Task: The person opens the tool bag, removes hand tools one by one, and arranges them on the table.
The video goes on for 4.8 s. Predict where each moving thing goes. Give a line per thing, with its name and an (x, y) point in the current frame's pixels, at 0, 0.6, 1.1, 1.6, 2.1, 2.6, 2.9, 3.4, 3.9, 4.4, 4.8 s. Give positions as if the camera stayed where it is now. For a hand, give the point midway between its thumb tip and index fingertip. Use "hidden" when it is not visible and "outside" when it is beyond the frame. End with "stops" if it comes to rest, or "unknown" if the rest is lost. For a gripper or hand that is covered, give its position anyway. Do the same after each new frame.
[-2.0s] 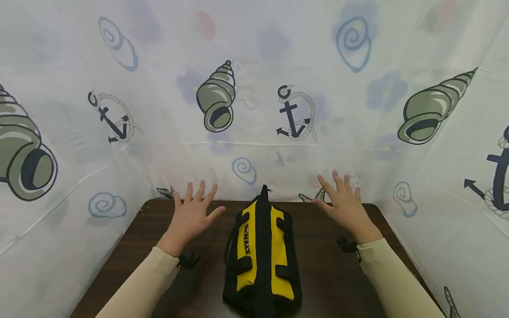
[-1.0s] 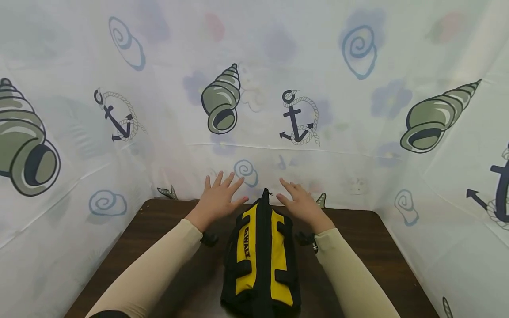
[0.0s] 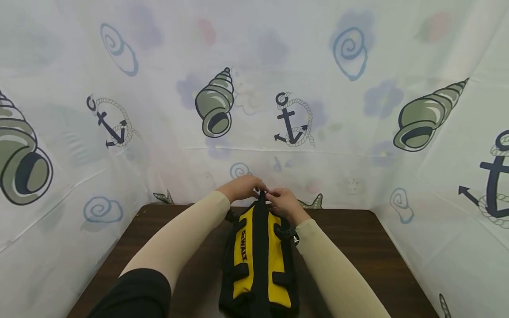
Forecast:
left hand: (258, 195) (254, 197) (253, 198) (254, 199) (253, 199) (253, 199) (253, 199) (253, 198) (253, 199) (256, 204) (249, 227)
right hand: (258, 195) (258, 198) (257, 205) (257, 216) (257, 232) (257, 257) (257, 276) (254, 315) outside (256, 282) (260, 268)

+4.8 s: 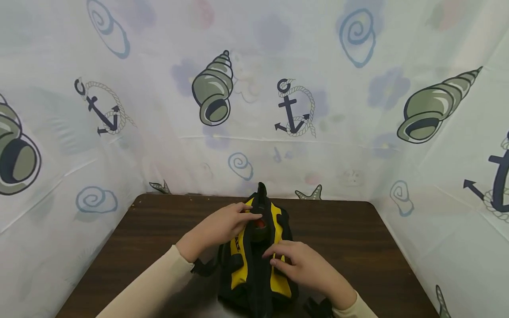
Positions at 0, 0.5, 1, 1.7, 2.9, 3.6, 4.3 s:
left hand: (249, 219) (240, 230) (218, 224) (202, 218) (220, 217) stops
right hand: (260, 261) (275, 237) (293, 229) (309, 220) (273, 204) (242, 199) (244, 212)

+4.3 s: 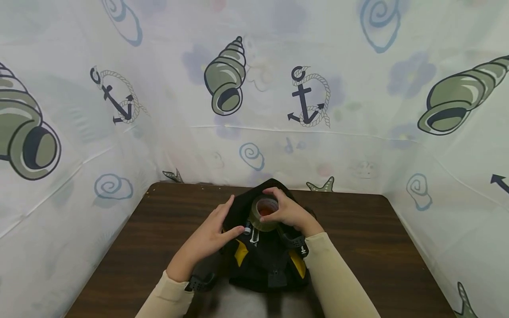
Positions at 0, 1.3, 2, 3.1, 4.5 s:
wide roll of clear packing tape: (265, 213) (263, 217) (271, 208) (312, 197) (341, 205)
right hand: (255, 204) (256, 213) (263, 206) (305, 196) (336, 200)

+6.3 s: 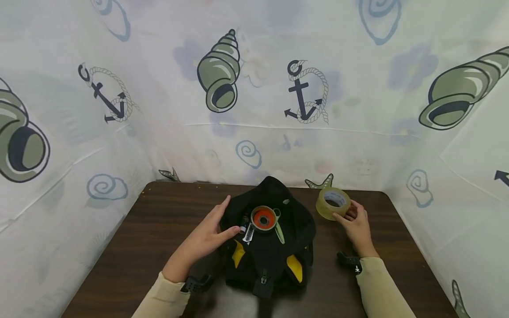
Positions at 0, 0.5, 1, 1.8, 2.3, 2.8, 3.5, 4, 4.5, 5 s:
right hand: (335, 206) (340, 201) (335, 193) (294, 199) (259, 199) (247, 202) (248, 212) (249, 215) (251, 217) (254, 219)

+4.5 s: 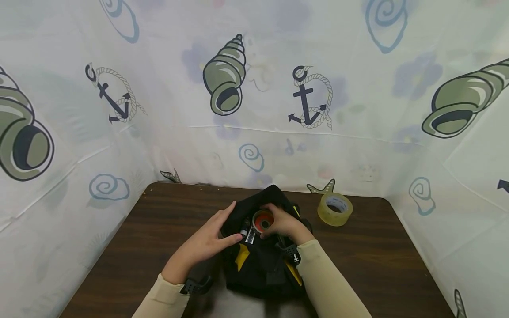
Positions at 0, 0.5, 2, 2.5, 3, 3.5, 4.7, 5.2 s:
thin white tape roll with yellow core: (264, 222) (264, 223) (269, 215) (279, 211) (302, 207) (346, 199) (367, 217) (361, 217)
right hand: (253, 220) (256, 222) (263, 214) (274, 211) (299, 208) (343, 201) (362, 216) (356, 217)

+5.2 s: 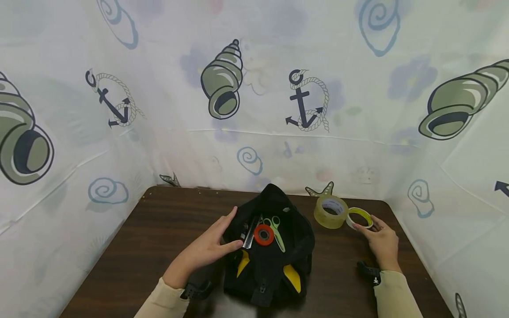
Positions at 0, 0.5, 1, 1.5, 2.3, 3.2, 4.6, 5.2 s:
right hand: (355, 219) (354, 219) (359, 222) (352, 220) (363, 213) (340, 204) (262, 199) (250, 211)

